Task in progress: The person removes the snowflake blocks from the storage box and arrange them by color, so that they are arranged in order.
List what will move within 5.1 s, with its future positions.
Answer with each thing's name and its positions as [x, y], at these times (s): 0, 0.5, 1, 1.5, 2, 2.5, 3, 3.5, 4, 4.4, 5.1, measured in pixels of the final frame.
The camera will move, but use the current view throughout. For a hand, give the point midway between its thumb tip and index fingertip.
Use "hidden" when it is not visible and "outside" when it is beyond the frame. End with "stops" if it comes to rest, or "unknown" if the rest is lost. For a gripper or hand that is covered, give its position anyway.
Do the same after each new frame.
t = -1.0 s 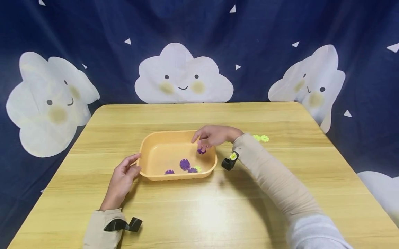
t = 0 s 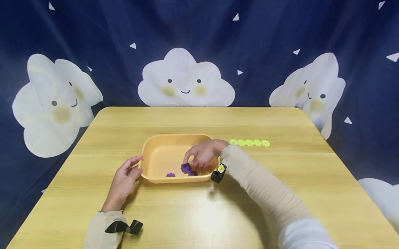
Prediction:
yellow snowflake block: [195, 166] [190, 161] [182, 156] [182, 156] [183, 157] [185, 158] [184, 155] [187, 150] [192, 142] [196, 137] [213, 123]
right hand: [188, 166] [185, 155] [177, 150] [182, 155] [181, 158] [184, 159] [179, 153] [182, 150] [189, 143] [194, 138] [212, 123]

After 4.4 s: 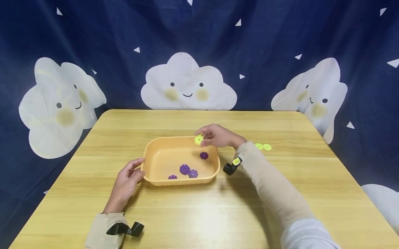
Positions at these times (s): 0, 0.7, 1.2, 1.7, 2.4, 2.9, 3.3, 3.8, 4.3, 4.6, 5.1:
yellow snowflake block: [199, 140] [215, 126] [226, 122] [246, 126] [269, 132] [275, 141] [277, 146] stops
right hand: [197, 140] [215, 126] [226, 121] [246, 126] [269, 131] [275, 140] [277, 144] [276, 145] [275, 145] [274, 143] [255, 134]

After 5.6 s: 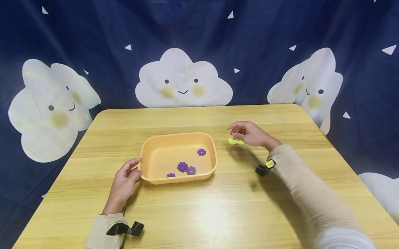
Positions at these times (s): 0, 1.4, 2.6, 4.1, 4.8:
purple snowflake block: [182, 166] [182, 166] [182, 166] [179, 162] [179, 156]
right hand: [230, 133] [188, 150] [183, 166] [178, 160] [175, 157]

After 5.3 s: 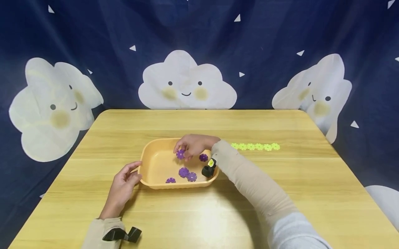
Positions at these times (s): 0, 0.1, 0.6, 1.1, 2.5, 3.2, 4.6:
purple snowflake block: [181, 154] [182, 153] [188, 147] [198, 141] [232, 150] [236, 155] [236, 159]
left hand: [140, 169] [139, 169] [140, 169] [140, 169] [146, 182] stops
right hand: [178, 156] [179, 155] [186, 149] [197, 143] [232, 152] [235, 157] [231, 155]

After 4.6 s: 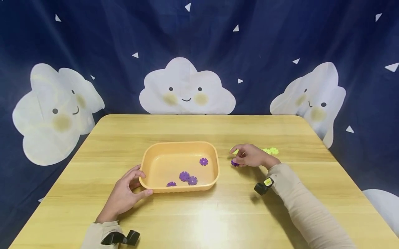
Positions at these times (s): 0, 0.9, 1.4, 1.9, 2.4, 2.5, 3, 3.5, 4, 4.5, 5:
purple snowflake block: [185, 176] [185, 176] [185, 176] [185, 176] [185, 176] [185, 176] [185, 176] [184, 176] [182, 174] [180, 170] [181, 169]
left hand: [147, 186] [146, 186] [145, 184] [146, 184] [146, 184] [146, 184] [144, 177] stops
right hand: [231, 158] [197, 155] [192, 159] [189, 163] [188, 168] [187, 169] [182, 173] [180, 174] [179, 172] [178, 171] [182, 170]

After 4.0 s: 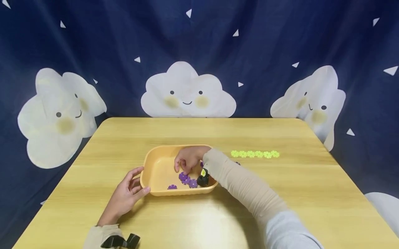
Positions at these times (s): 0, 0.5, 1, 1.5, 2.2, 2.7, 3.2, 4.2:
purple snowflake block: [183, 176] [181, 173] [182, 171] [182, 161] [193, 152] [211, 149] [226, 153] [247, 161]
left hand: [145, 178] [145, 178] [146, 178] [145, 178] [145, 178] [143, 176] [138, 173] [144, 176]
right hand: [180, 174] [179, 174] [183, 172] [179, 163] [190, 154] [208, 150] [224, 155] [245, 161]

